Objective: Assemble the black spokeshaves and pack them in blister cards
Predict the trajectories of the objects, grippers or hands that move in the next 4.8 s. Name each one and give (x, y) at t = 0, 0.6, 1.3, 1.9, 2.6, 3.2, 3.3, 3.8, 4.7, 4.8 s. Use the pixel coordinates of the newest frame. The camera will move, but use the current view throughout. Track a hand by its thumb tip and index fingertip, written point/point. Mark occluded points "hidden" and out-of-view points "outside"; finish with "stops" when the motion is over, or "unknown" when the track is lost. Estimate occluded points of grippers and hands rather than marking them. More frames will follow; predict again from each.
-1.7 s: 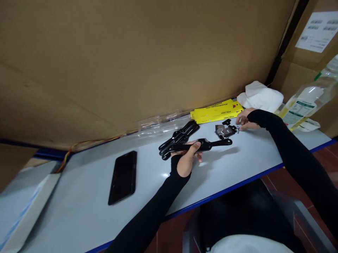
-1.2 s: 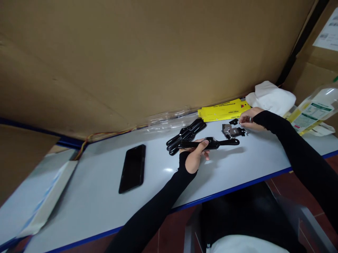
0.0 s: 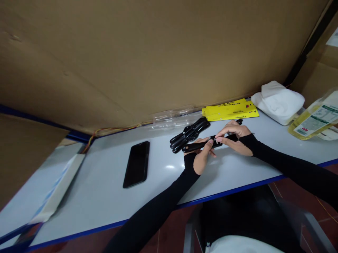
right hand: (216, 140)/(215, 139) (218, 139)/(220, 142) (219, 140)/(222, 144) (220, 148)/(215, 147) (224, 147)/(220, 143) (224, 147)/(213, 132) (224, 146)/(220, 145) (226, 147)/(224, 146) (225, 148)/(212, 130) (226, 147)/(215, 137)

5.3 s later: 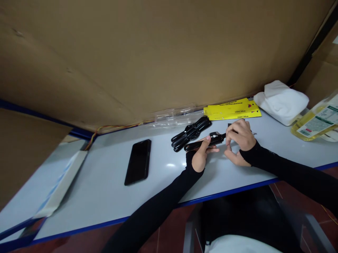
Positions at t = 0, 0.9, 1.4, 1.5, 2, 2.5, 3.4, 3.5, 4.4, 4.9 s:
black spokeshave: (214, 139) (213, 138) (214, 139) (214, 139) (216, 141) (216, 142) (221, 136) (226, 128) (236, 120) (227, 123)
clear plastic blister shell: (178, 117) (178, 117) (178, 117) (178, 117) (178, 117) (178, 117) (178, 117) (178, 117) (195, 130) (217, 154)
left hand: (212, 134)/(212, 138) (212, 134)/(212, 136) (213, 134)/(212, 136) (213, 135)/(213, 137) (217, 139)/(217, 136) (218, 144)/(216, 135) (200, 123)/(207, 130) (174, 112)/(171, 113) (203, 130)/(196, 128) (208, 130)/(215, 145)
right hand: (229, 147)/(227, 146) (229, 145)/(222, 141) (227, 144)/(213, 130) (226, 144)/(215, 134) (220, 139)/(225, 143) (220, 140)/(226, 147) (219, 144)/(221, 137) (220, 138)/(225, 134) (234, 115)/(236, 117) (225, 125)/(227, 124)

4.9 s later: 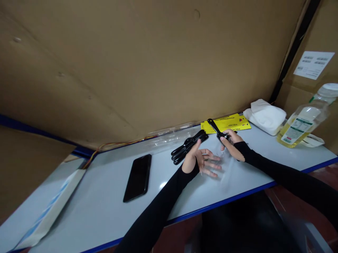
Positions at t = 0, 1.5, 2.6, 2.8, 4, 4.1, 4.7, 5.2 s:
black spokeshave: (221, 135) (215, 152) (211, 155) (212, 158) (207, 163) (206, 170) (195, 176) (195, 178)
clear plastic blister shell: (214, 163) (214, 155) (211, 157) (211, 161) (207, 166) (203, 176) (188, 182) (188, 184)
yellow backing card: (226, 123) (226, 123) (223, 124) (222, 124) (223, 112) (223, 121) (236, 136) (237, 136)
left hand: (205, 141)/(211, 155) (217, 151)/(212, 147) (211, 150)/(206, 147) (213, 151)/(211, 149) (212, 157)/(216, 148) (211, 168)/(218, 157) (201, 177)/(212, 160) (202, 178)/(213, 160)
right hand: (219, 137)/(221, 136) (216, 149)/(220, 145) (229, 128)/(227, 120) (227, 126)/(229, 119) (231, 125)/(224, 110) (231, 129)/(221, 113) (230, 135)/(229, 128) (232, 137)/(227, 126)

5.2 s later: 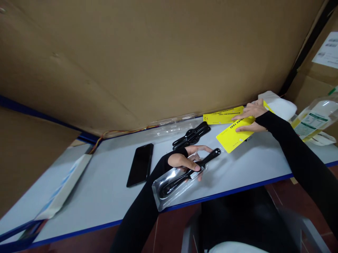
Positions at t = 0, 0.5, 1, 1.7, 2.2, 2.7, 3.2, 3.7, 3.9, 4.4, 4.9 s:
black spokeshave: (195, 170) (196, 171) (203, 174) (196, 178) hidden hidden hidden hidden hidden hidden hidden
clear plastic blister shell: (188, 175) (189, 176) (195, 181) (192, 179) (188, 170) (184, 160) hidden hidden hidden hidden hidden
yellow backing card: (241, 130) (244, 131) (226, 148) (211, 143) (201, 156) (208, 140) (214, 120) (215, 119) (214, 120) (213, 124) (210, 126)
left hand: (202, 170)/(214, 153) (205, 171)/(214, 155) (212, 169)/(220, 154) (206, 151)/(216, 140) (206, 149)/(214, 141) (193, 142)/(209, 134) (196, 138)/(195, 118) (193, 137)/(193, 116) (192, 136)/(193, 116) (188, 126)/(191, 118) (189, 126)/(190, 118)
right hand: (235, 130)/(230, 118) (236, 131)/(234, 122) (218, 146)/(216, 138) (221, 125)/(225, 113) (212, 140)/(216, 123) (227, 114)/(236, 114) (243, 101)/(255, 101) (243, 104)/(250, 100) (239, 109)/(247, 101) (234, 121)/(236, 119) (228, 122)/(231, 122)

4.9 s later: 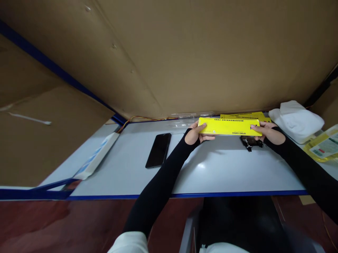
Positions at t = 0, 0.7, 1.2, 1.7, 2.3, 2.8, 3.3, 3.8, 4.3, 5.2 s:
yellow backing card: (230, 126) hidden hidden (136, 142) stops
black spokeshave: (206, 132) (206, 132) (206, 132) (207, 131) (208, 132) (221, 135) (233, 139) (235, 138) (236, 138) (240, 142)
right hand: (247, 126)/(249, 127) (252, 123)/(254, 124) (245, 140)/(245, 136) (251, 149)/(246, 139) (246, 137)/(249, 137) (241, 131)/(245, 131) (241, 137)/(248, 131) (239, 140)/(243, 135) (240, 138)/(245, 136) (246, 140)/(246, 140)

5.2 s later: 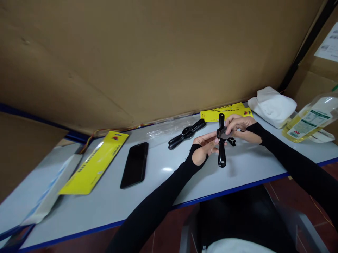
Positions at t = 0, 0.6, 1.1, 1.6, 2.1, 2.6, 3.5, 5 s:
black spokeshave: (222, 138) (223, 142) (213, 138) (212, 138) (212, 138) (212, 138) stops
flat steel blade: (226, 134) (227, 143) (217, 139) stops
left hand: (221, 140)/(222, 133) (227, 143)/(227, 138) (219, 138)/(208, 134) (216, 135)/(210, 132) (215, 134)/(210, 133) (214, 133)/(209, 134) (215, 134)/(210, 137) (215, 134)/(211, 133)
right hand: (226, 135)/(227, 135) (228, 146)/(226, 144) (217, 140)/(218, 134) (217, 137)/(214, 135) (215, 137)/(214, 138) (215, 134)/(216, 140) (215, 135)/(218, 140) (230, 128)/(233, 124)

